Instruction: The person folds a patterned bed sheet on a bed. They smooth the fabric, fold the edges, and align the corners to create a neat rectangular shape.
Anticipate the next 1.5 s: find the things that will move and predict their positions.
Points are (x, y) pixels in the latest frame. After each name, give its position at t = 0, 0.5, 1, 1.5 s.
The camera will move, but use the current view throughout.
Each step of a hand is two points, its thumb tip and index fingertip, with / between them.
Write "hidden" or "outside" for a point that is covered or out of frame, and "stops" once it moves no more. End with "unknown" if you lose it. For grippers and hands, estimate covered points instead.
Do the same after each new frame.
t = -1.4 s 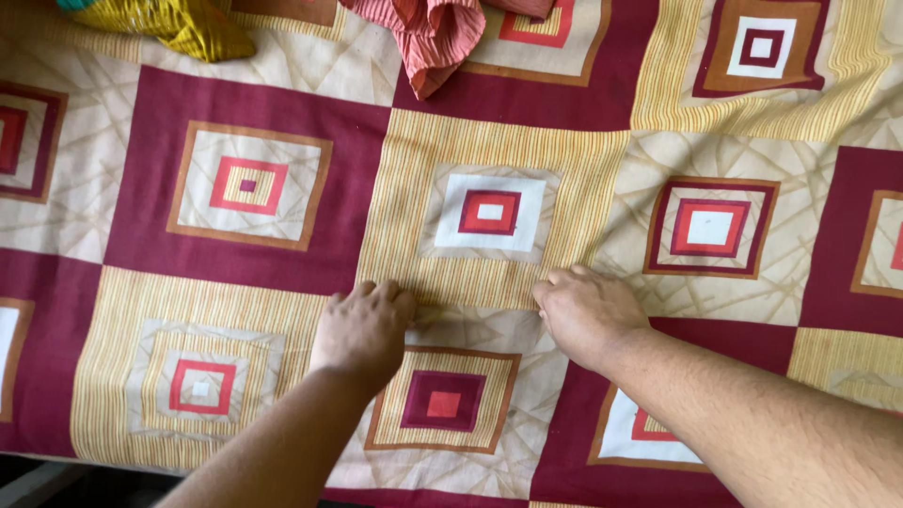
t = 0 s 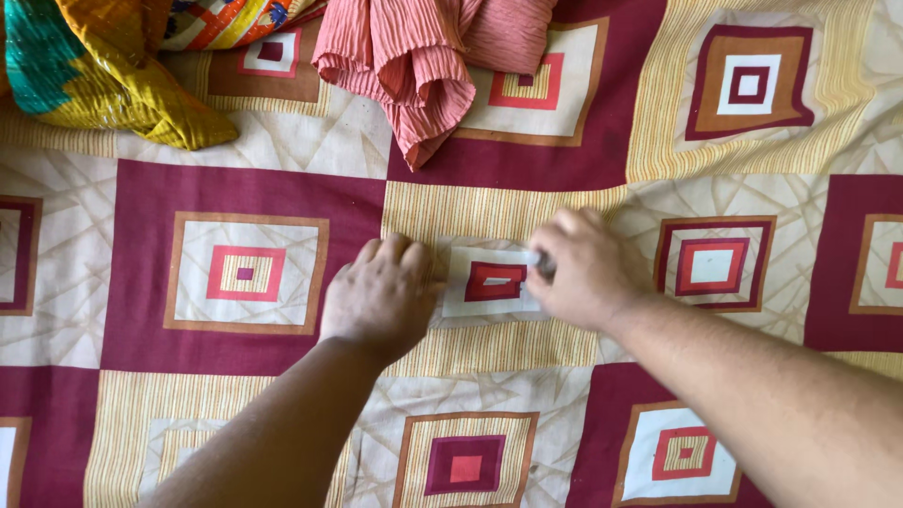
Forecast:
maroon and beige square-patterned bed sheet: (495, 281) (485, 263) (483, 266) (497, 260)
left hand: (440, 285)/(417, 268) (485, 334)/(477, 302) (484, 361)/(474, 335) (474, 395)/(474, 380)
right hand: (536, 273)/(540, 251) (586, 310)/(592, 286) (585, 345)/(590, 326) (590, 394)/(598, 391)

